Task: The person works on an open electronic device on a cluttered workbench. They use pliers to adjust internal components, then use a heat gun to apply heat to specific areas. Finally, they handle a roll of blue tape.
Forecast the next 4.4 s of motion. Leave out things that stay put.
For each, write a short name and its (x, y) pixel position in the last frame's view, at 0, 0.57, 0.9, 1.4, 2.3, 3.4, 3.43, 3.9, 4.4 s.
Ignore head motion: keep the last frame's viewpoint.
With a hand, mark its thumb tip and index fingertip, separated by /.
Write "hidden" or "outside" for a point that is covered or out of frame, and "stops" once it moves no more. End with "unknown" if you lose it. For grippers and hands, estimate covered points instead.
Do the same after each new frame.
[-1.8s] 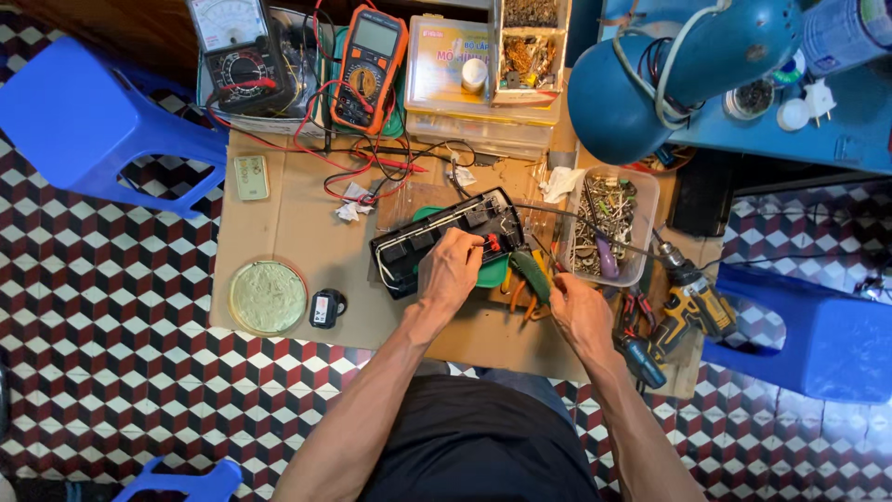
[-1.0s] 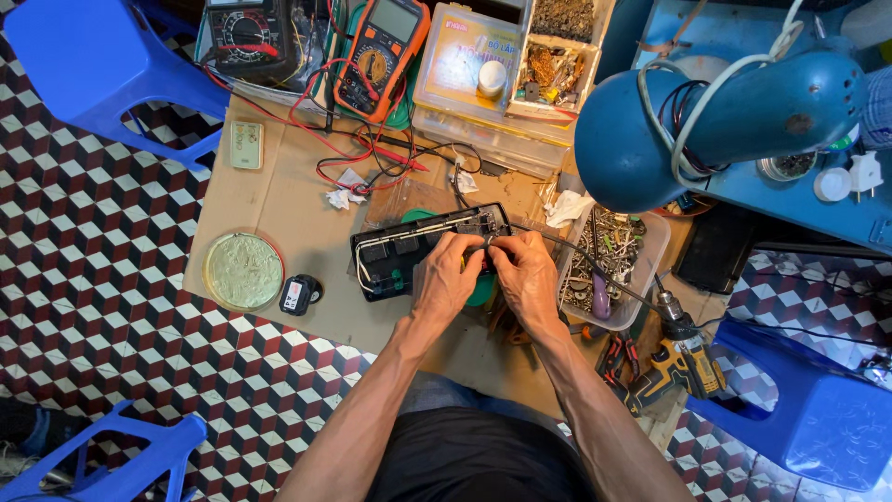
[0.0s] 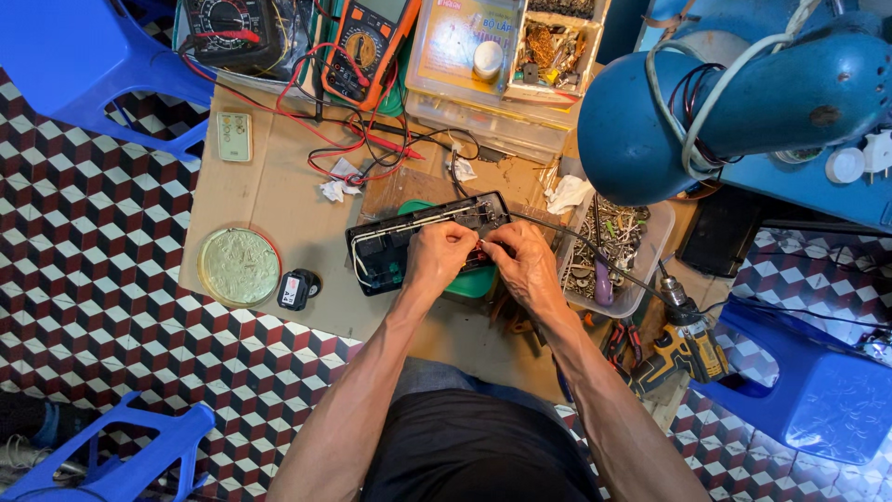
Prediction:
left hand: (474, 234)/(470, 235) (471, 241)/(467, 245) (468, 242)/(464, 245) (470, 247)/(463, 248) (469, 253)/(463, 249) (469, 249)/(462, 246) (469, 248)/(463, 246) (469, 248)/(462, 247) (465, 259)/(465, 242)
right hand: (487, 248)/(490, 241) (486, 255)/(487, 247) (485, 253)/(487, 245) (485, 255)/(487, 245) (523, 244)/(520, 238) (482, 254)/(487, 251) (483, 253)/(487, 250) (482, 253)/(486, 246) (481, 252)/(482, 242)

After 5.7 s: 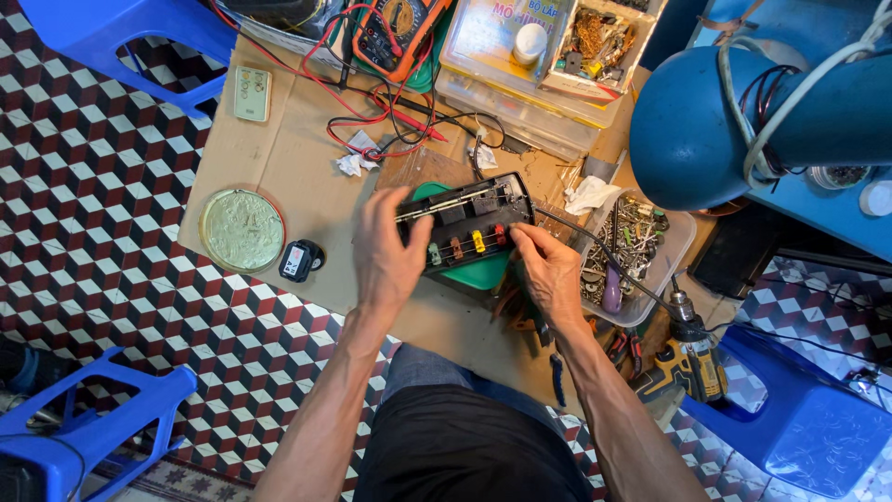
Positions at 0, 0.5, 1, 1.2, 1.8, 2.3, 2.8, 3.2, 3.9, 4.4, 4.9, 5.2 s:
open black power strip: (457, 226) (443, 223) (439, 242) (444, 241) (425, 230) (421, 226) (431, 232) (433, 231) (435, 242) (438, 241) (443, 243) (446, 243)
green utility knife: (538, 318) (519, 272) (542, 286) (603, 332) (536, 267) (536, 259) (544, 278) (541, 273) (541, 280) (541, 287) (520, 284) (523, 284)
left hand: (425, 223)/(400, 194) (391, 249)/(381, 255) (393, 264)/(386, 242) (397, 266)/(400, 249) (374, 260)/(383, 260) (370, 256)/(378, 257) (377, 263)/(378, 264) (378, 264)/(378, 265) (378, 267)/(381, 268) (382, 267)/(381, 271) (389, 273)/(380, 283) (389, 275)/(389, 274)
right hand: (516, 234)/(513, 227) (524, 286)/(541, 274) (529, 300)/(550, 296) (594, 309)/(593, 304) (535, 254)/(531, 252) (533, 249)/(525, 248) (547, 268)/(537, 266) (545, 265)/(533, 264) (547, 277)/(535, 272) (550, 286)/(540, 281) (530, 287)/(518, 280) (519, 280)/(523, 289)

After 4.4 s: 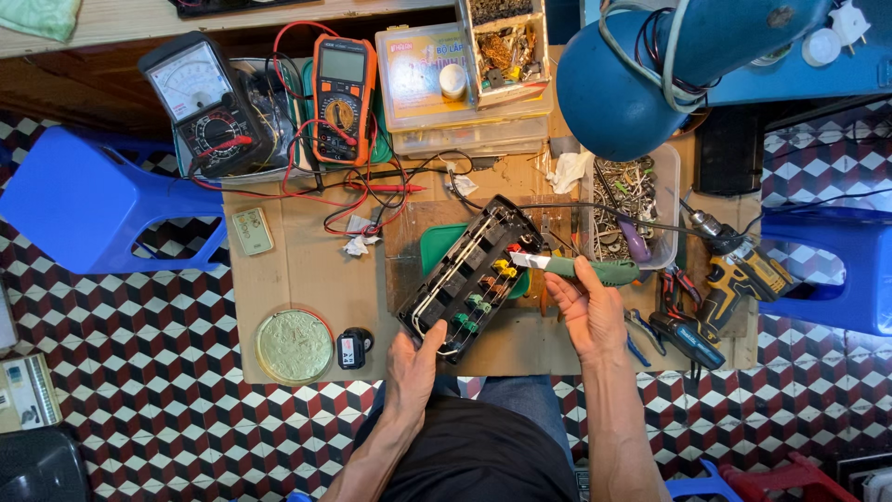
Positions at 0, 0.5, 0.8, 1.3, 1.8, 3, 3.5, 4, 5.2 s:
open black power strip: (471, 278) (477, 277) (479, 276) (479, 264) (515, 249) (518, 264) (516, 263) (516, 261) (501, 262)
green utility knife: (577, 268) (558, 275) (562, 275) (542, 255) (551, 246) (560, 250) stops
left hand: (439, 325)/(439, 328) (447, 326)/(444, 339) (449, 329)/(448, 327) (470, 320)/(463, 313) (469, 272)/(498, 270) (507, 224)/(536, 252) (515, 227)/(536, 262) (511, 222)/(538, 262) (497, 222)/(527, 251)
right hand: (584, 261)/(573, 261) (567, 271)/(553, 271) (555, 270)/(561, 275) (536, 264)/(539, 233) (545, 256)/(535, 224) (550, 259)/(548, 238) stops

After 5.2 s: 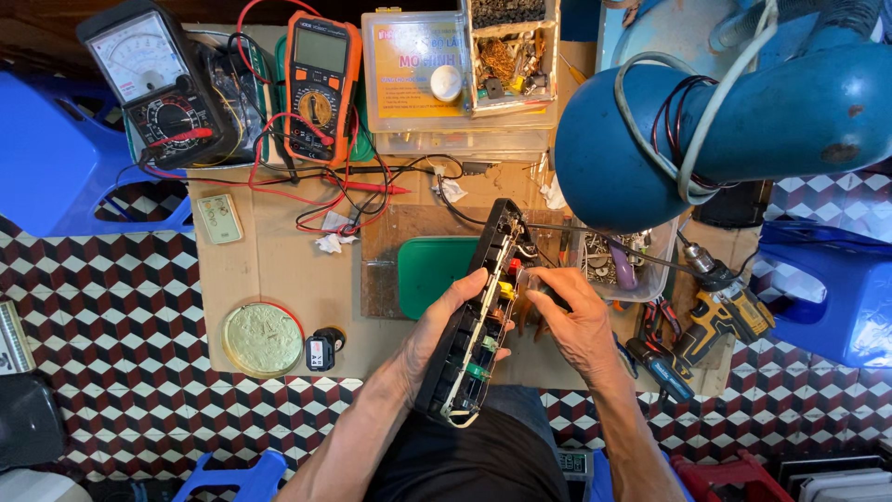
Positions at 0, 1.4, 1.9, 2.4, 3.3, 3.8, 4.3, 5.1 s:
open black power strip: (474, 312) (437, 334) (430, 368) (428, 370) (421, 393) (426, 395) (425, 374) (411, 389)
green utility knife: (546, 290) (516, 282) (501, 286) (498, 284) (496, 284) (543, 284) (504, 293) (509, 317)
left hand: (473, 271)/(505, 297) (460, 287)/(478, 284) (459, 296)/(475, 284) (459, 299)/(474, 277) (460, 310)/(472, 279) (458, 309)/(469, 282) (446, 285)/(467, 305) (401, 273)/(463, 283)
right hand: (532, 296)/(531, 271) (529, 289)/(526, 288) (507, 285)/(514, 290) (503, 283)/(520, 291) (501, 283)/(526, 292) (503, 281)/(526, 291) (507, 297)/(512, 299) (482, 289)/(498, 308)

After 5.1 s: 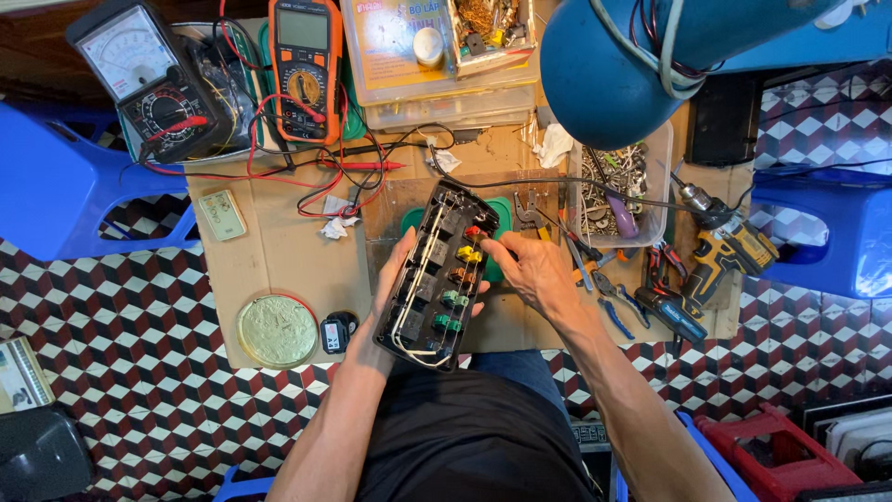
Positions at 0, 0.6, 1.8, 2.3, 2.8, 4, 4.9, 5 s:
open black power strip: (438, 275) (446, 272) (420, 246) (407, 237) stops
green utility knife: (519, 265) (567, 293) (531, 255) stops
orange soldering gun: hidden hidden outside outside outside hidden (662, 300) (651, 311)
green and blue solder wire spool: hidden hidden outside outside outside outside (489, 313) (465, 329)
small round jar with dark contents: hidden hidden outside outside outside hidden (502, 340) (482, 352)
left hand: (409, 228)/(471, 232) (422, 233)/(450, 243) (436, 295)/(415, 268) (479, 271)/(454, 244) (813, 6)/outside outside (513, 344)/(490, 312) (490, 352)/(462, 323)
right hand: (490, 241)/(507, 261) (554, 247)/(548, 264) (860, 158)/(842, 166) outside outside outside (655, 316)/(684, 277) (641, 318)/(667, 280)

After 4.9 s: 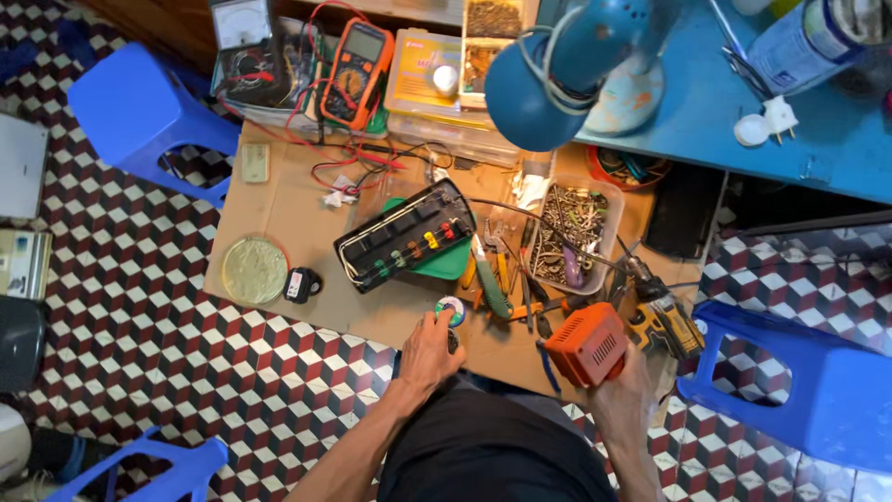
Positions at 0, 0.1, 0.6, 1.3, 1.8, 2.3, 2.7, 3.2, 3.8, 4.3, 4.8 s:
orange soldering gun: (587, 346) (575, 352) (541, 337) (564, 329) (643, 331) (664, 343) (648, 340) (657, 338) stops
green and blue solder wire spool: (449, 311) (424, 315) (295, 217) (329, 189) (345, 179) stops
small round jar with dark contents: (452, 342) (430, 343) (307, 239) (338, 224) (350, 213) stops
thin metal rod tool: (728, 31) (728, 31) (728, 31) (728, 31) (728, 31) (728, 31) (728, 31) (728, 31) (728, 31) (724, 44) (710, 40)
left hand: (459, 350)/(451, 314) (437, 348)/(426, 313) (319, 240)/(298, 217) (344, 214)/(322, 183) (730, 126)/(732, 102) (718, 79)/(712, 72) (711, 81)/(695, 77) (721, 94)/(735, 82) (717, 131)/(748, 113) (706, 129)/(719, 78) (720, 100)/(725, 88)
right hand: (582, 367)/(616, 343) (569, 363)/(601, 341) (531, 354)/(575, 333) (558, 345)/(598, 335) (629, 343)/(670, 326) (639, 353)/(685, 338) (627, 351)/(668, 335) (637, 346)/(674, 328) (640, 348)/(678, 328) (637, 352)/(679, 329) (628, 351)/(681, 330)

